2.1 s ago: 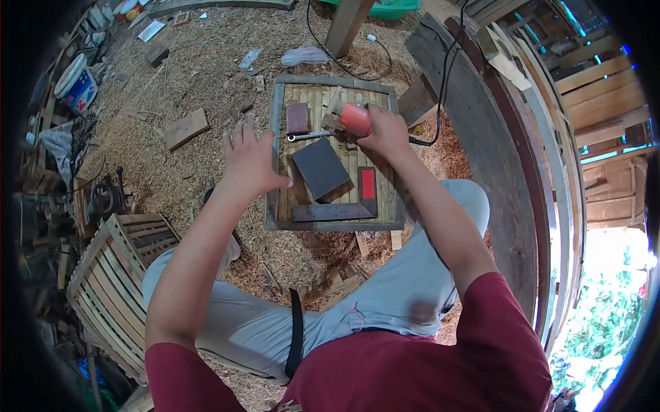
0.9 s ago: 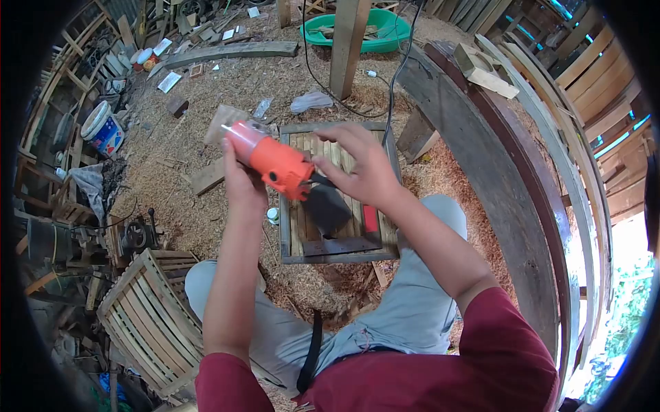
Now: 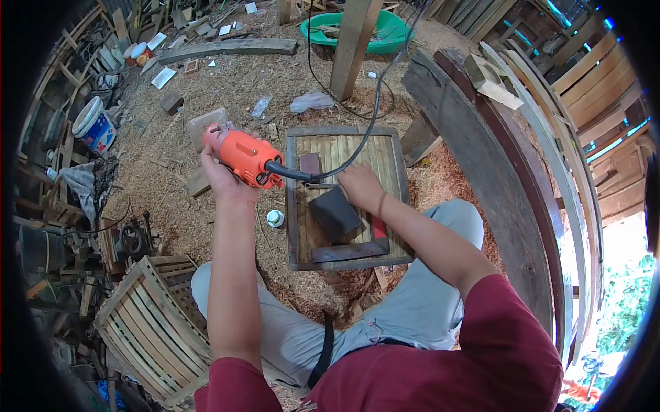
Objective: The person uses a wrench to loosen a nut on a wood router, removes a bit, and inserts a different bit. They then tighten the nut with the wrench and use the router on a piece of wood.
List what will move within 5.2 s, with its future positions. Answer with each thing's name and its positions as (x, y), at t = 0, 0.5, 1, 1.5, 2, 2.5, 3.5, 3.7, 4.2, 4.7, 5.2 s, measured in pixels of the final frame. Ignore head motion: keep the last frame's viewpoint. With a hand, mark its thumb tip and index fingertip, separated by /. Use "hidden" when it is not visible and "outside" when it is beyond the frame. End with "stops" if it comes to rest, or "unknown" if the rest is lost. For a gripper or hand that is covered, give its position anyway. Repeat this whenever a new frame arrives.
orange wood trim router: (241, 153) (268, 160) (286, 184) (290, 176) (305, 185) (299, 186) (300, 189) (312, 201) (309, 192) (310, 185) (311, 192)
silver combination wrench: (330, 181) (404, 186) (383, 144) (339, 158) (356, 170) (344, 173) (348, 179) (365, 192) (354, 175) (349, 175) (362, 181)
left hand: (208, 144)/(239, 130) (216, 136)/(267, 126) (247, 149)/(295, 155) (257, 153)/(287, 152) (285, 159)/(307, 161) (281, 162)/(287, 149) (298, 173)/(278, 147) (312, 188)/(295, 152) (296, 171)/(294, 159) (291, 165)/(288, 149) (309, 174)/(291, 148)
right hand: (344, 187)/(345, 182) (420, 179)/(423, 185) (383, 144)/(369, 154) (342, 164)/(335, 161) (358, 175)/(357, 166) (340, 175)/(342, 166) (337, 188)/(340, 184) (362, 197)/(361, 194) (352, 178)/(355, 173) (342, 176)/(347, 171) (357, 188)/(356, 183)

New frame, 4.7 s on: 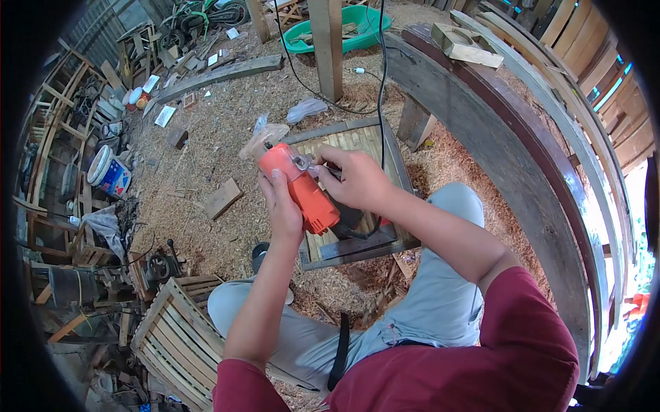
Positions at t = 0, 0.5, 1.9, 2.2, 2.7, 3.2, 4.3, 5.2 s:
orange wood trim router: (297, 185) (297, 191) (300, 186) (315, 194) (313, 183) (315, 197) (306, 194) (285, 177)
silver combination wrench: (327, 169) (338, 171) (336, 169) (354, 171) (344, 166) (357, 177) (345, 173) (368, 160)
left hand: (273, 170)/(272, 158) (289, 175)/(273, 156) (288, 169)/(274, 152) (309, 175)/(294, 156) (292, 164)/(291, 151) (308, 182)/(297, 156) (296, 177)/(280, 159) (252, 160)/(291, 157)
right hand: (319, 171)/(324, 165) (332, 178)/(332, 174) (323, 174)/(329, 173) (347, 176)/(353, 172) (331, 166)/(340, 163) (352, 184)/(358, 180) (334, 178)/(347, 174) (375, 160)/(373, 155)

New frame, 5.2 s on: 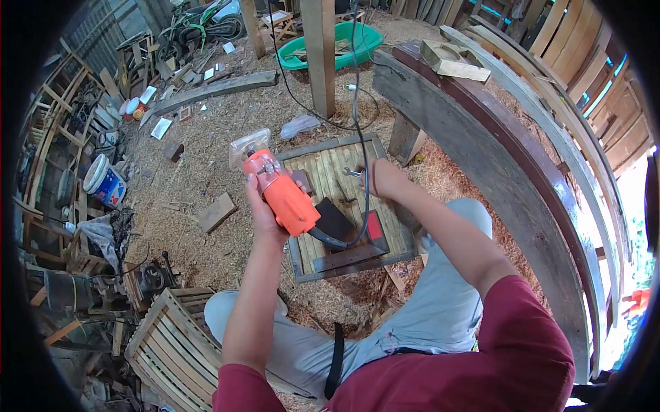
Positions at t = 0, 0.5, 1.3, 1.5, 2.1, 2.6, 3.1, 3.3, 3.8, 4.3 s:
orange wood trim router: (279, 191) (278, 189) (271, 183) (267, 184) (273, 184) (270, 187) (273, 190) (278, 191) (288, 195) (289, 192)
silver combination wrench: (359, 175) (349, 185) stops
left hand: (248, 174)/(285, 172) (241, 173)/(286, 168) (232, 177)/(267, 156) (222, 173)/(258, 154) (242, 164)/(270, 156) (234, 169)/(263, 151) (244, 177)/(267, 154) (255, 182)/(275, 158) (265, 186)/(284, 159) (262, 184)/(283, 157)
right hand: (366, 175)/(364, 170) (419, 122)/(419, 110) (287, 235)/(293, 185) (283, 240)/(291, 183) (283, 234)/(294, 198) (288, 236)/(286, 202) (292, 241)/(290, 203) (296, 243)/(295, 200) (308, 246)/(300, 204) (308, 242)/(303, 201)

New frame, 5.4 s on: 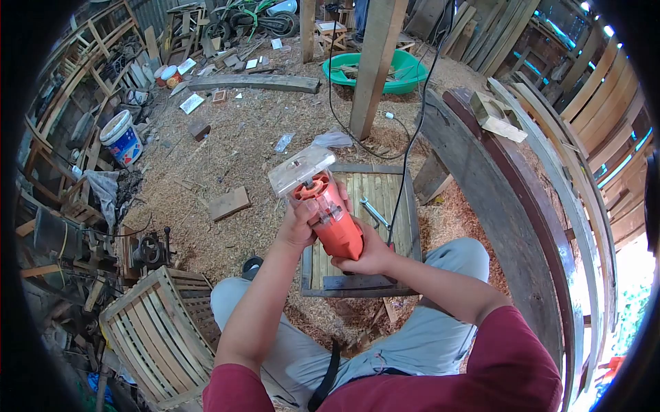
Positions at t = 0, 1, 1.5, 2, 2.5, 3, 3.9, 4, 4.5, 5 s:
left hand: (315, 205)/(333, 179) (312, 202)/(330, 178) (309, 207)/(326, 175) (309, 202)/(330, 179) (294, 186)/(331, 178) (294, 182)/(332, 185) (296, 179)/(334, 183) (295, 179)/(333, 183) (282, 191)/(333, 181) (286, 194)/(331, 183)
right hand: (334, 265)/(330, 223) (336, 265)/(337, 225) (337, 267)/(333, 228) (337, 267)/(335, 230) (336, 264)/(333, 234) (331, 264)/(335, 235) (332, 260)/(339, 237) (334, 260)/(337, 238) (333, 268)/(338, 231) (331, 269)/(337, 231)

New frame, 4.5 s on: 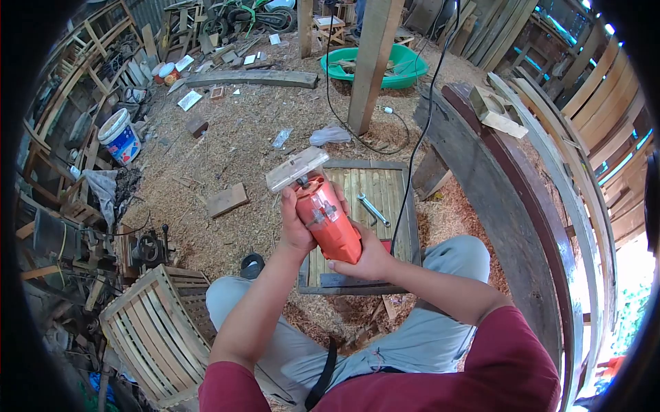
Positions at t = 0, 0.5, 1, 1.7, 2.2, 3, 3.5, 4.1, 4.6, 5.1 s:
orange wood trim router: (323, 215) (323, 217) (324, 212) (319, 194) (279, 180) (292, 192) (314, 202) (336, 202) (332, 202) (338, 206)
dark L-shaped hex key: (369, 215) (369, 215) (369, 215) (369, 215) (369, 215) (372, 218) (440, 160) (399, 169) (367, 179) (361, 182)
left hand: (275, 189)/(327, 178) (279, 192)/(325, 180) (273, 178)/(328, 178) (285, 178)/(326, 179) (249, 170)/(281, 159) (249, 172)/(299, 174) (283, 179)/(323, 187) (315, 175)/(346, 188) (317, 181)/(336, 187) (332, 188)/(329, 172)
right hand: (329, 267)/(334, 229) (327, 268)/(333, 229) (327, 262)/(332, 227) (340, 237)/(350, 206) (411, 177)/(410, 174) (375, 219)/(374, 215) (459, 160)/(451, 161) (413, 155)/(414, 152) (367, 177)/(361, 181) (365, 180)/(365, 184)

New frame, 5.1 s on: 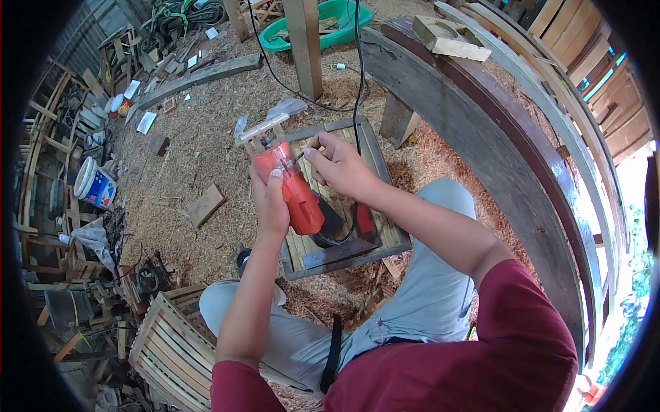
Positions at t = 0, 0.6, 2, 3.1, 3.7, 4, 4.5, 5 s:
orange wood trim router: (288, 186) (288, 185) (289, 189) (297, 193) (300, 196) (307, 206) (316, 210) (317, 211)
dark L-shaped hex key: (301, 156) (301, 157) (304, 161) (310, 164) (305, 163) (309, 174) (316, 183) (316, 184)
left hand: (274, 171)/(271, 154) (276, 171)/(269, 152) (278, 172)/(280, 156) (284, 173)/(287, 164) (282, 171)/(305, 178) (283, 180)/(305, 183) (293, 191)/(316, 187) (291, 197)/(306, 192)
right hand: (304, 152)/(308, 155) (306, 152)/(310, 159) (301, 165)/(303, 165) (308, 166)/(313, 169) (316, 167)/(312, 164) (314, 179)/(316, 176) (321, 188)/(321, 182) (320, 189)/(319, 185)

